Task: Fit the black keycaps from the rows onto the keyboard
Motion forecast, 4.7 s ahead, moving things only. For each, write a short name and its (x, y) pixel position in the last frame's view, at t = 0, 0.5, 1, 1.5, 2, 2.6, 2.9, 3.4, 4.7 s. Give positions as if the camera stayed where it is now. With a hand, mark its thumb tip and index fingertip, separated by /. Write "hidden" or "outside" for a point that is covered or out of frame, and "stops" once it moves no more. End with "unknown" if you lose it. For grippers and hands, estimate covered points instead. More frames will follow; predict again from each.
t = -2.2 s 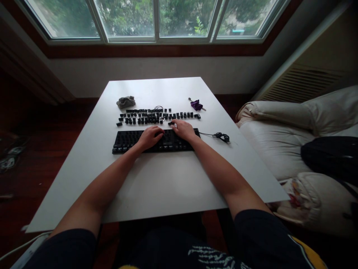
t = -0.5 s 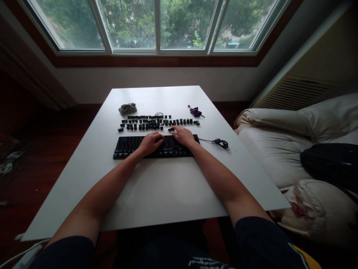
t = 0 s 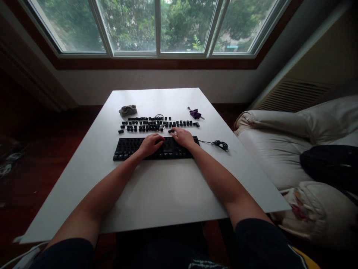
wire keycap puller: hidden hidden (177, 128) (185, 128) (190, 123) (185, 120) (182, 121) (180, 125) (181, 125)
left hand: (163, 142)/(165, 141) (163, 142)/(165, 141) (163, 142)/(165, 142) (162, 142)/(164, 142) (162, 143)/(163, 142) (159, 141)/(161, 140) (159, 141)/(161, 140) (158, 140)/(159, 141) (157, 140)/(157, 141)
right hand: (172, 133)/(172, 130) (172, 133)/(172, 130) (177, 127)/(175, 129) (189, 119)/(183, 122) (197, 115)/(190, 121) (184, 119)/(184, 118) (180, 123)/(180, 118) (179, 122)/(177, 122) (180, 122)/(178, 122)

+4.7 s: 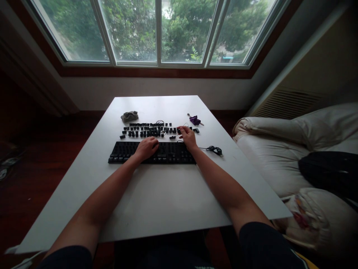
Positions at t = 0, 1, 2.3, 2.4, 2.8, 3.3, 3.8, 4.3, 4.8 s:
wire keycap puller: (181, 131) (180, 132) (170, 134) (170, 134) (169, 134) (170, 135) (171, 140) (178, 137) (184, 135)
right hand: (180, 128)/(179, 128) (181, 127)/(178, 128) (170, 137)/(170, 136) (170, 136)/(170, 136) (169, 135)/(169, 134) (169, 136)/(167, 133) (170, 140)/(167, 139) (177, 134)/(175, 133) (182, 130)/(181, 132)

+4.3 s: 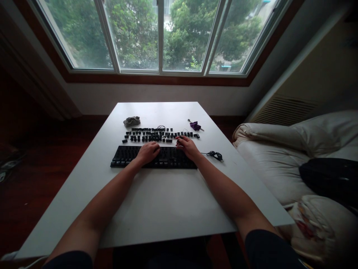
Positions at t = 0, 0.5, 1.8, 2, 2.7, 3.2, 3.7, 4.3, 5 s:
black keyboard: (154, 157) (152, 157) (145, 156) stops
wire keycap puller: (180, 142) (185, 140) (172, 147) (170, 147) (172, 148) (170, 150) (171, 145) (175, 139) (178, 138)
left hand: (160, 149)/(159, 150) (162, 150)/(162, 150) (167, 160)/(163, 159) (168, 158)/(164, 157) (168, 157)/(163, 158) (166, 155)/(163, 156) (166, 154)/(163, 156) (166, 154)/(163, 156) (168, 157)/(168, 156)
right hand: (178, 139)/(177, 138) (183, 136)/(182, 137) (169, 150)/(169, 150) (168, 152)/(167, 152) (171, 150)/(170, 150) (168, 152)/(167, 152) (170, 146)/(167, 146) (175, 142)/(172, 136) (176, 139)/(178, 142)

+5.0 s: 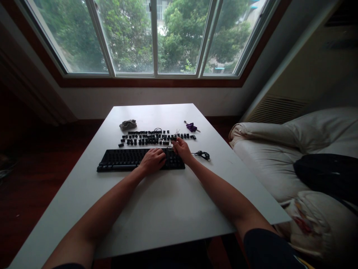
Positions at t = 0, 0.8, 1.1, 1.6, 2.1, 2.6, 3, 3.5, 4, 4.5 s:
wire keycap puller: (175, 140) (173, 145) (173, 144) (173, 145) (170, 148) (170, 150) (171, 149) (170, 152) (175, 148) (179, 149)
right hand: (173, 141)/(175, 144) (174, 142)/(174, 143) (173, 142)/(174, 144) (174, 140)/(175, 143) (170, 149)/(171, 151) (167, 153)/(171, 156) (170, 148)/(174, 154) (166, 156)/(170, 158) (172, 147)/(174, 153) (172, 155)/(171, 155)

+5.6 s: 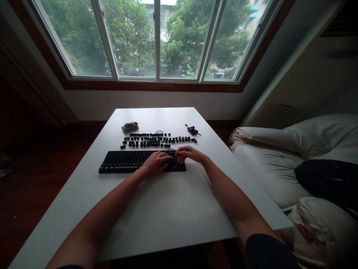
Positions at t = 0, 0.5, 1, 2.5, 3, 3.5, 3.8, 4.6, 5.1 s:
wire keycap puller: (179, 154) (179, 154) (179, 152) (175, 152) (175, 151) (181, 146) (177, 144) (176, 142) (187, 146)
small black keycap: hidden hidden hidden hidden (173, 153) (177, 146) (175, 144) (173, 145) (172, 146)
right hand: (178, 153)/(176, 156) (179, 152)/(176, 154) (180, 152)/(176, 152) (173, 158)/(174, 155) (174, 154)/(173, 151) (179, 147)/(177, 144) (176, 146)/(174, 144) (175, 146)/(174, 143) (189, 143)/(181, 142)

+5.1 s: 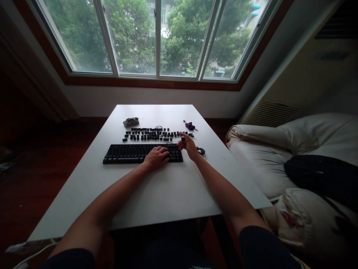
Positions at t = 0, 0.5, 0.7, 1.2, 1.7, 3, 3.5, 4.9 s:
wire keycap puller: (184, 138) (187, 145) (187, 143) (184, 145) (181, 146) (181, 144) (177, 147) (178, 145)
left hand: (169, 159)/(171, 155) (168, 164)/(171, 158) (168, 165)/(171, 158) (167, 165)/(171, 158) (169, 165)/(173, 157) (169, 164)/(174, 156) (168, 157)/(168, 153) (165, 153)/(167, 150)
right hand: (187, 136)/(179, 136) (183, 144)/(182, 141) (183, 142)/(183, 144) (182, 145)/(179, 146) (179, 147)/(178, 146) (179, 147)/(178, 147) (174, 152)/(172, 150) (175, 149)/(174, 148)

